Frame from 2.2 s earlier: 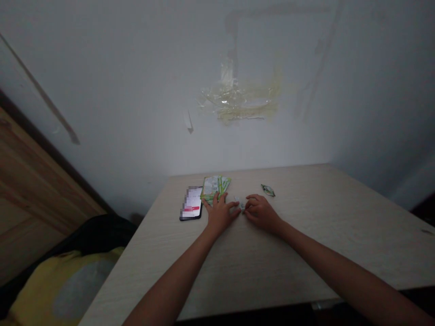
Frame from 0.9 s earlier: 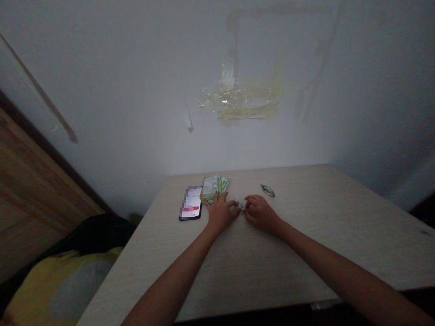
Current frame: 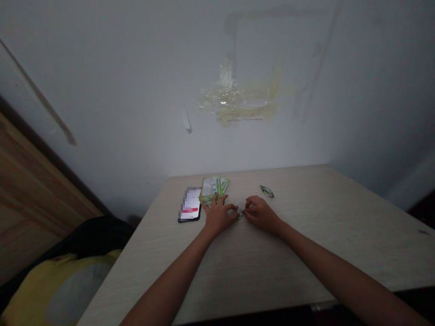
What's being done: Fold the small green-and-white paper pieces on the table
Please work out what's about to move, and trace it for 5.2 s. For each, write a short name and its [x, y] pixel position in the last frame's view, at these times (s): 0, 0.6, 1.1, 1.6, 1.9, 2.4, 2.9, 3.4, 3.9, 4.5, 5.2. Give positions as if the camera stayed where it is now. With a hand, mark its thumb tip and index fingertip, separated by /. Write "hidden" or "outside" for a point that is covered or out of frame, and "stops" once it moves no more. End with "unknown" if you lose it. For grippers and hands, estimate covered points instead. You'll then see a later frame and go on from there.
right hand: [246, 212]/[245, 215] [245, 211]/[244, 211] [244, 209]/[241, 206] [244, 211]/[241, 209] [244, 211]/[241, 208] [243, 209]/[243, 209] [242, 207]/[240, 206] [241, 207]/[238, 203] [244, 209]/[240, 205] [244, 210]/[241, 202] [245, 209]/[246, 203]

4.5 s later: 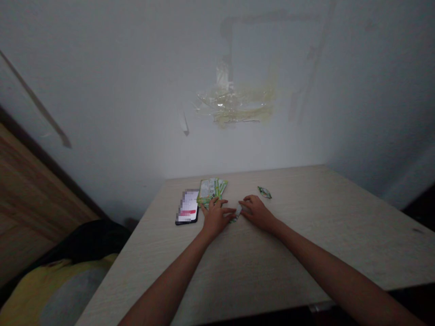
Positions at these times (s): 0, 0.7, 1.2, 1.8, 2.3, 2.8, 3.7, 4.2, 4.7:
small folded green-and-white paper piece: [237, 212] [238, 208] [238, 206] [239, 203] [238, 203] stops
right hand: [242, 211]/[239, 203] [243, 210]/[243, 204] [242, 209]/[244, 201] [240, 209]/[240, 204] [241, 207]/[243, 207] [240, 208]/[241, 209] stops

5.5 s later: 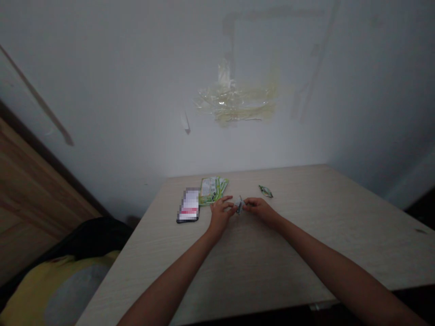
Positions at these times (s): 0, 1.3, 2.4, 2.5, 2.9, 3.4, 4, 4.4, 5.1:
small folded green-and-white paper bundle: [266, 191] [263, 190] [253, 201] [252, 201] [251, 201] [251, 200] [249, 209] [243, 208] [239, 209]
right hand: [243, 207]/[242, 210] [263, 196]/[262, 187] [252, 203]/[250, 196] [250, 205]/[249, 196] [253, 200]/[249, 197] [253, 203]/[245, 195] [247, 203]/[248, 200] [244, 205]/[242, 201] [243, 208]/[241, 203]

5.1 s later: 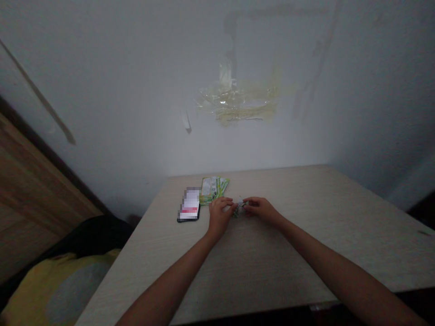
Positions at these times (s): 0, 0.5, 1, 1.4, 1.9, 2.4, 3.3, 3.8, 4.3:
left hand: [235, 205]/[235, 206] [235, 204]/[235, 206] [236, 206]/[238, 208] [237, 208]/[238, 208] [238, 210]/[238, 206] [240, 217]/[237, 208] [238, 213]/[237, 210] stops

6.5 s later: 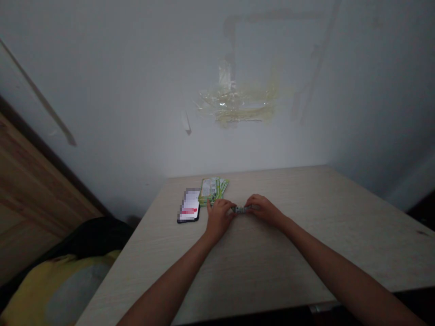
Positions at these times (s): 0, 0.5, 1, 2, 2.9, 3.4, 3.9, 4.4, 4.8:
small folded green-and-white paper piece: [241, 210] [250, 197] [266, 189] stops
small folded green-and-white paper bundle: [241, 210] [250, 197] [266, 189] stops
left hand: [235, 213]/[236, 208] [236, 213]/[237, 207] [236, 213]/[237, 209] [236, 214]/[238, 210] [226, 204]/[223, 195] [225, 203]/[224, 200] [225, 202]/[224, 201] [226, 203]/[223, 196] [225, 203]/[222, 198]
right hand: [247, 210]/[245, 209] [255, 201]/[255, 202] [269, 192]/[269, 195] [255, 202]/[251, 202] [246, 212]/[239, 209] [246, 212]/[240, 209] [246, 212]/[240, 210] [242, 208]/[235, 201] [235, 206]/[228, 195]

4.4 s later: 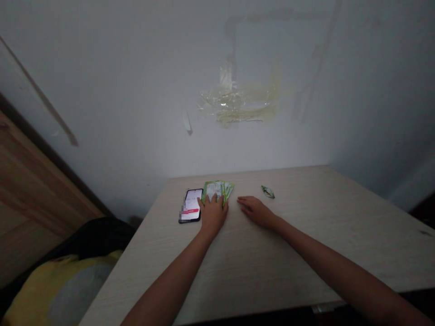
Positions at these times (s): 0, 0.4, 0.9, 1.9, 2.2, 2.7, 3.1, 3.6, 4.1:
single green-and-white paper sheet: [215, 192] [215, 192] [214, 193] [226, 197] [232, 201] [239, 204] [239, 206] [240, 204] [243, 207]
left hand: [227, 203]/[224, 197] [226, 204]/[223, 198] [225, 204]/[222, 200] [236, 207]/[237, 208] [241, 212]/[241, 210] [240, 219]/[240, 215] [240, 220]/[239, 217] [238, 215]/[238, 217] [237, 212]/[241, 199]
right hand: [243, 209]/[236, 201] [236, 206]/[229, 195] [231, 201]/[224, 192] [248, 211]/[237, 201] [248, 213]/[239, 208] [249, 218]/[244, 209] [249, 222]/[244, 210] [250, 218]/[245, 212] [251, 207]/[253, 210]

